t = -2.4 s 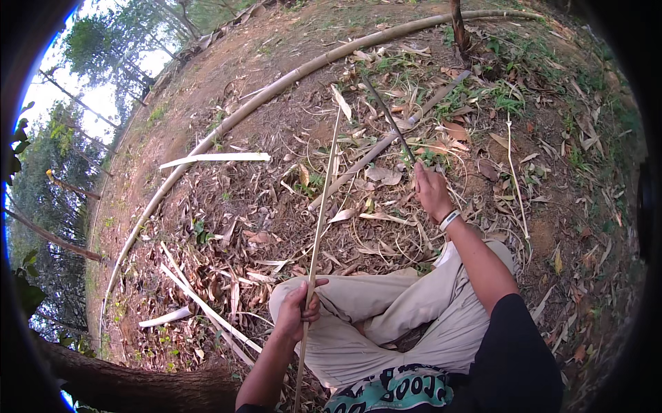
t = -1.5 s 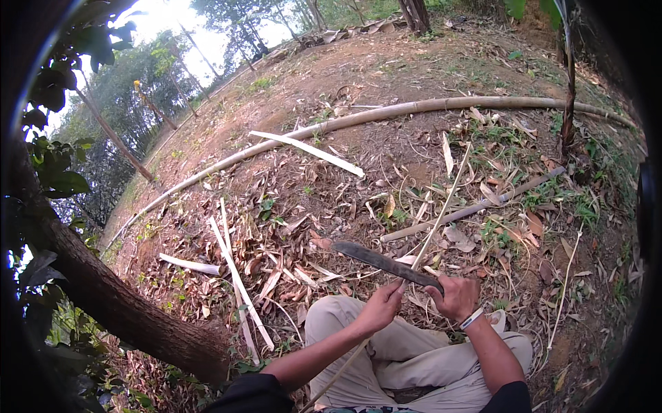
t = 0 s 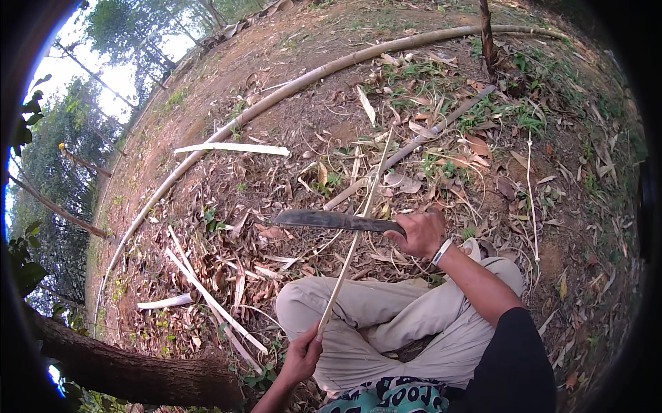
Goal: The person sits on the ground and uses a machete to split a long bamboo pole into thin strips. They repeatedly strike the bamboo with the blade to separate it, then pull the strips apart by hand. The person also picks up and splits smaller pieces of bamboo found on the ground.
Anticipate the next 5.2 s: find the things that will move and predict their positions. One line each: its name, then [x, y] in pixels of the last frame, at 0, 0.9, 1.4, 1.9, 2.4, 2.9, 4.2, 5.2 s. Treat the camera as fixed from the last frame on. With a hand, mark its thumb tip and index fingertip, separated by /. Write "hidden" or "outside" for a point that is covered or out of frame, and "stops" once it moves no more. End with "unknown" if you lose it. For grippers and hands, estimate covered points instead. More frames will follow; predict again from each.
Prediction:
machete with wooden handle: [357, 223] [378, 199] [371, 221] [402, 172] [351, 214] [345, 221] [359, 212] [345, 223]
long flat bamboo strip: [333, 299] [331, 320] [335, 327] [311, 293] [362, 244] [350, 247] [341, 271] [359, 247]
left hand: [320, 338]/[322, 321] [302, 370]/[301, 357] [308, 378]/[307, 364] [304, 347]/[314, 343] [365, 232]/[368, 227] [354, 247]/[358, 240] [340, 287]/[345, 288] [360, 227]/[369, 234]
right hand: [391, 223]/[410, 222] [397, 220]/[413, 219] [402, 220]/[419, 218] [419, 193]/[429, 203] [386, 231]/[402, 232] [379, 233]/[397, 232] [393, 211]/[409, 219] [393, 229]/[398, 227]

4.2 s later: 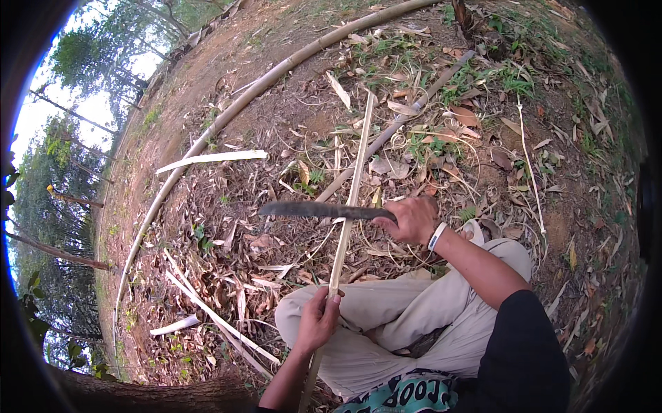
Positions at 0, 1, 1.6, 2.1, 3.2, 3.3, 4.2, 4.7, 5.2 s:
machete with wooden handle: [343, 213] [330, 229] [435, 124] [430, 148] [403, 136] [413, 129] [311, 213] [347, 197] [314, 226]
long flat bamboo strip: [335, 279] [349, 253] [313, 267] [321, 241] [108, 200] [109, 189] [265, 263] [281, 263] [252, 270]
left hand: [337, 296]/[342, 296] [346, 231]/[357, 237] [301, 285]/[326, 309] [300, 275]/[327, 305] [76, 180]/[88, 176] [69, 177]/[82, 180] [291, 233]/[297, 235] [291, 243]/[297, 242] [245, 261]/[251, 261]
right hand: [380, 206]/[399, 210] [383, 227]/[388, 223] [426, 159]/[434, 164] [429, 167]/[440, 169] [420, 166]/[431, 164] [421, 160]/[432, 161] [358, 239]/[374, 242] [377, 216]/[394, 227] [354, 235]/[373, 245]

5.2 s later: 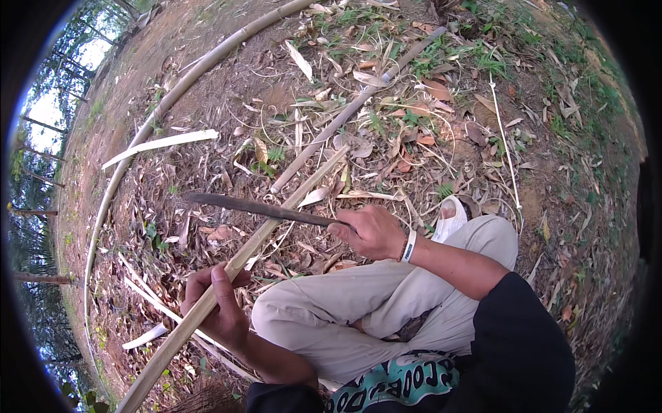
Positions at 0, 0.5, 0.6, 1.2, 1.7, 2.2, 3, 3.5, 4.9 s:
machete with wooden handle: [284, 214] [308, 191] [315, 187] [330, 184] [349, 183] [361, 187] [287, 224] [301, 208] [358, 192]
long flat bamboo strip: [222, 281] [177, 253] [179, 251] [192, 281] [162, 233] [174, 258] [194, 247] [212, 272] [190, 264]
left hand: [212, 271]/[218, 270] [171, 242]/[177, 242] [169, 249]/[177, 248] [185, 270]/[188, 267] [159, 225]/[170, 218] [162, 257]/[174, 243] [168, 259]/[183, 244] [181, 294]/[213, 269] [165, 284]/[191, 264]
right hand: [334, 221]/[352, 229] [342, 207]/[358, 219] [347, 206]/[362, 217] [356, 209]/[373, 223] [368, 201]/[381, 214] [374, 197]/[388, 211] [342, 242]/[348, 232] [349, 228]/[352, 219] [382, 211]/[386, 210]

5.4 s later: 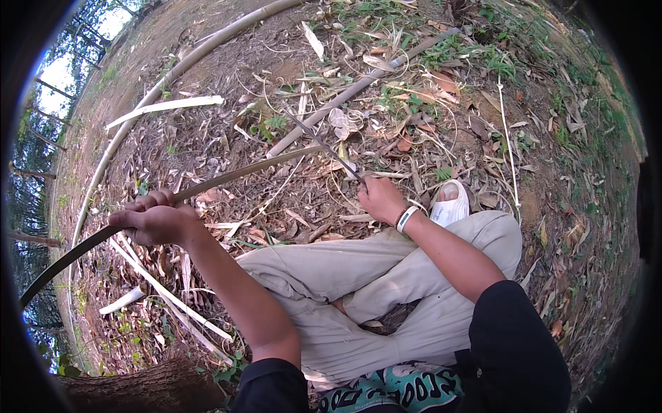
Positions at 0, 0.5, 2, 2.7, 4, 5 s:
machete with wooden handle: [336, 157] [343, 166] [348, 141] [341, 155] [332, 163] [308, 152]
long flat bamboo strip: [150, 209] [144, 136] [140, 148] [137, 159] [142, 170] [148, 172]
left hand: [108, 224]/[139, 210] [102, 131]/[132, 130] [110, 148]/[145, 145] [111, 161]/[145, 153] [117, 168]/[152, 160] [124, 182]/[164, 166]
right hand: [362, 192]/[367, 192] [362, 190]/[366, 188] [362, 180]/[366, 181] [358, 184]/[362, 192] [349, 187]/[355, 193] [338, 187]/[346, 189]

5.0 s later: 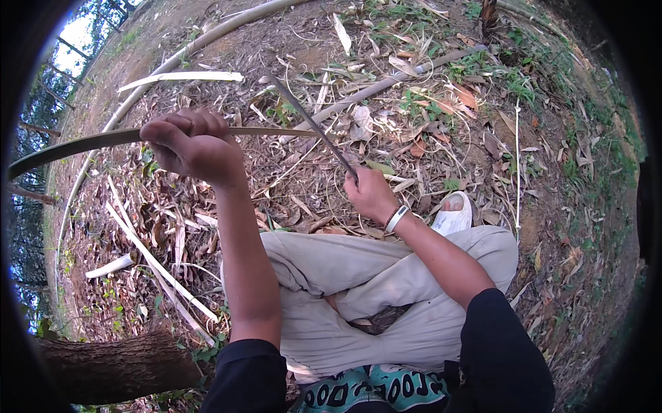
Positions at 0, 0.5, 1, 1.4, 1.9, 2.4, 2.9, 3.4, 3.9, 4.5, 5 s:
machete with wooden handle: [326, 141] [358, 159] [351, 162] [368, 161] [374, 165] [375, 133] [344, 136] [396, 102] [372, 97] [319, 214] [339, 191]
long flat bamboo strip: [165, 132] [173, 139] [182, 135] [183, 137] [184, 126] [179, 133] [247, 103] [291, 58] [316, 38] [335, 129] [336, 134]
left hand: [139, 138]/[184, 129] [137, 147]/[186, 142] [128, 143]/[174, 140] [131, 142]/[175, 140] [221, 125]/[233, 111] [157, 132]/[185, 125] [209, 88]/[244, 100] [282, 95]/[322, 94] [317, 143]/[325, 151] [334, 212]/[339, 217] [335, 213]/[342, 223]
right hand: [351, 181]/[357, 184] [368, 184]/[373, 189] [371, 195]/[373, 196] [379, 193]/[382, 195] [375, 186]/[375, 196] [374, 159]/[382, 172] [362, 201]/[360, 191] [381, 178]/[381, 164] [380, 150]/[393, 159] [358, 215]/[381, 206] [373, 207]/[399, 199]

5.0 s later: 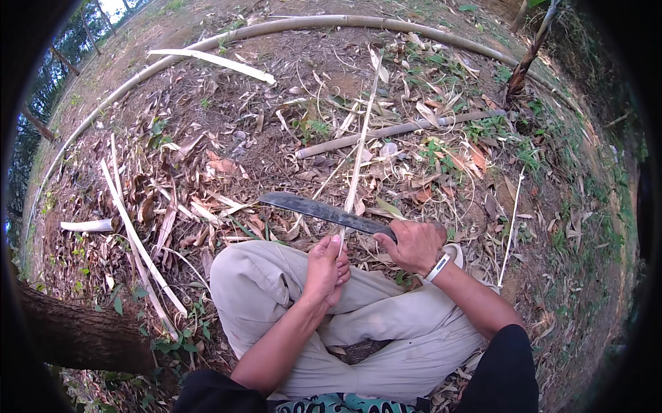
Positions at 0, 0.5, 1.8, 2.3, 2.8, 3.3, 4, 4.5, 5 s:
machete with wooden handle: [346, 220] [354, 223] [490, 133] [372, 181] [411, 167] [409, 176] [396, 182] [412, 178] [476, 182]
long flat bamboo strip: [358, 165] [359, 170] [476, 122] [412, 150] [424, 206] [387, 215] [374, 198] [365, 212] [380, 235]
left hand: [338, 240]/[343, 251] [336, 241]/[342, 253] [482, 160]/[487, 161] [394, 198]/[398, 209] [393, 285]/[398, 300] [319, 299]/[322, 315] [303, 309]/[302, 329] [283, 334]/[280, 354] [221, 357]/[222, 374]
right hand: [376, 243]/[400, 240] [376, 240]/[401, 236] [453, 189]/[456, 193] [420, 211]/[422, 207] [446, 191]/[443, 186] [421, 204]/[422, 197] [421, 216]/[420, 212] [429, 206]/[430, 203] [489, 192]/[487, 193]

